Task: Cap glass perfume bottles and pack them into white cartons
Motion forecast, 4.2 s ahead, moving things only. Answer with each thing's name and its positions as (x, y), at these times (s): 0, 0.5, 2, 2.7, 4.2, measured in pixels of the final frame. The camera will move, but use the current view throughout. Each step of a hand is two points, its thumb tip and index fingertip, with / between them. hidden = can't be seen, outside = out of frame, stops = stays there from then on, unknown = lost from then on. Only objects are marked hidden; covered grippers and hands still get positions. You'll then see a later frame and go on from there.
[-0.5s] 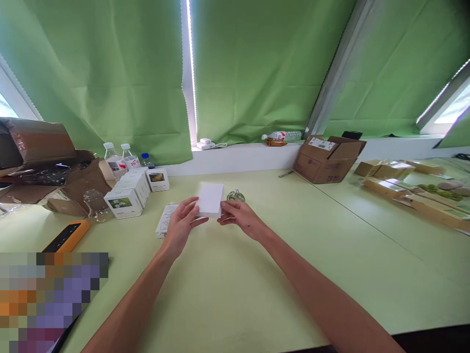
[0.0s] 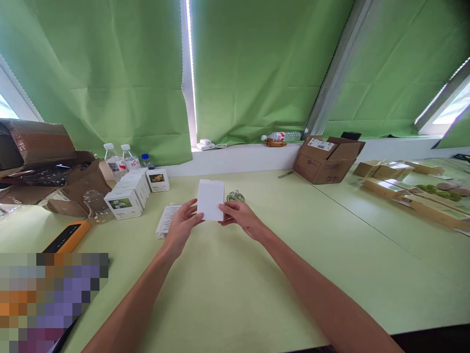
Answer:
small white carton: (211, 200) (212, 208) (212, 214) stops
left hand: (202, 212)/(200, 200) (208, 217)/(207, 208) (206, 219)/(206, 208) (204, 220)/(206, 210) (206, 226)/(208, 221)
right hand: (222, 205)/(217, 212) (220, 215)/(216, 212) (221, 220)/(216, 211) (221, 222)/(215, 211) (226, 230)/(218, 223)

